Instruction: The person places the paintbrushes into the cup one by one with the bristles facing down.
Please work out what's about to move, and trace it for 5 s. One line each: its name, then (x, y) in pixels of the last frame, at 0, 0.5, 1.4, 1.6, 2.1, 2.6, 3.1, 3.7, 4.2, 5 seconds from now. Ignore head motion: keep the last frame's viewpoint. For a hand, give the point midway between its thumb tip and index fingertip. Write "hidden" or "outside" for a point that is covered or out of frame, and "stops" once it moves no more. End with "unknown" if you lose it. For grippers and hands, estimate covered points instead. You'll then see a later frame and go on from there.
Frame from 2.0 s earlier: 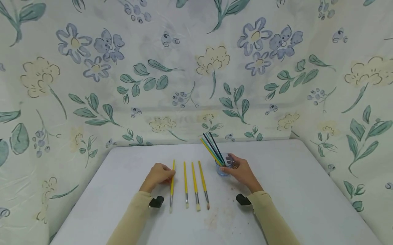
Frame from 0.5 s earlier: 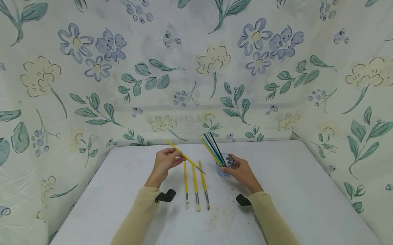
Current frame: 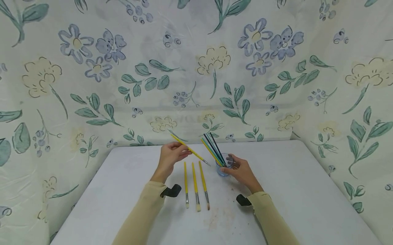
thin yellow paintbrush: (191, 150) (198, 148) (206, 148) (207, 149) (209, 151) (211, 154) stops
left hand: (177, 145) (182, 141) (193, 143) (194, 145) (196, 147) (196, 148) (188, 147) (177, 157) (175, 165) (176, 173)

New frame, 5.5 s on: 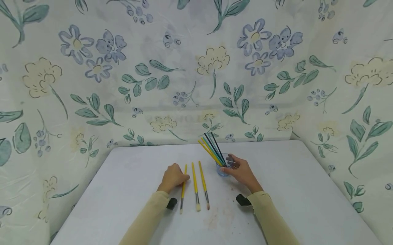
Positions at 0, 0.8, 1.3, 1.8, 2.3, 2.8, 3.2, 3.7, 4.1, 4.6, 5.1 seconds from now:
yellow paintbrush with small pale bristles: (184, 189) (183, 181) (186, 172) (190, 166) (194, 157) (199, 149) (203, 146) (206, 147) (208, 149) stops
left hand: (176, 177) (171, 169) (172, 162) (174, 157) (178, 150) (183, 143) (187, 139) (193, 141) (195, 143) (196, 146) (196, 147)

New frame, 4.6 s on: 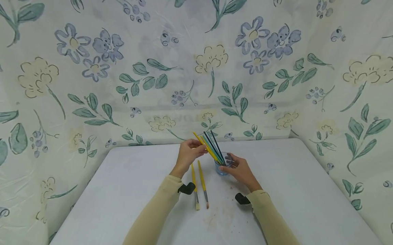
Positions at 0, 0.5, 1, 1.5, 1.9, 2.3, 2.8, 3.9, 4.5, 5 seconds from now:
yellow paintbrush with wide pale bristles: (195, 185) (195, 185) (195, 185) (195, 185) (195, 185) (195, 185) (195, 185) (188, 191) (187, 181) (189, 174)
left hand: (195, 145) (195, 146) (194, 146) (187, 148) (181, 156) (182, 167) (184, 171) (181, 177) (174, 167) (173, 162)

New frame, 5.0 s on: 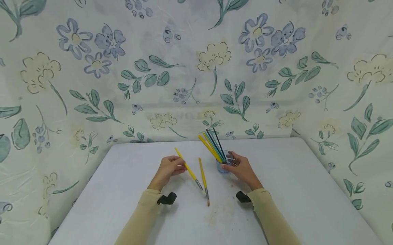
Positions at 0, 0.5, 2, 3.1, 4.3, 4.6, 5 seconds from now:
yellow paintbrush with wide pale bristles: (190, 172) (192, 165) (200, 145) (207, 148) (211, 153) stops
left hand: (175, 160) (174, 154) (183, 138) (193, 141) (195, 144) (193, 147) (191, 151)

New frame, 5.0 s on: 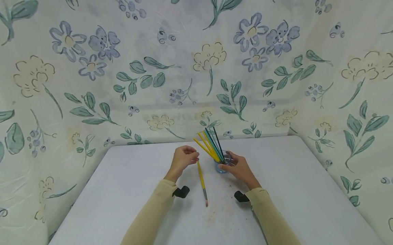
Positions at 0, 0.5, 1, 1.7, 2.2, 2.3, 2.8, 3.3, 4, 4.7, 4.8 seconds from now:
yellow paintbrush with brown bristles: (203, 182) (203, 182) (202, 182) (195, 186) (191, 188) (190, 188) (193, 179) (194, 168) (194, 155) (196, 147) (196, 146)
left hand: (188, 152) (189, 162) (190, 169) (185, 174) (183, 174) (182, 174) (178, 167) (177, 159) (176, 148) (179, 140) (180, 139)

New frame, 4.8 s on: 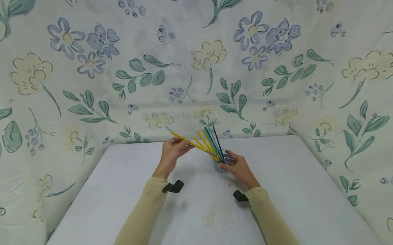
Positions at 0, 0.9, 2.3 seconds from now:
yellow paintbrush with brown bristles: (196, 145) (202, 144) (209, 149)
left hand: (179, 138) (187, 137) (190, 141)

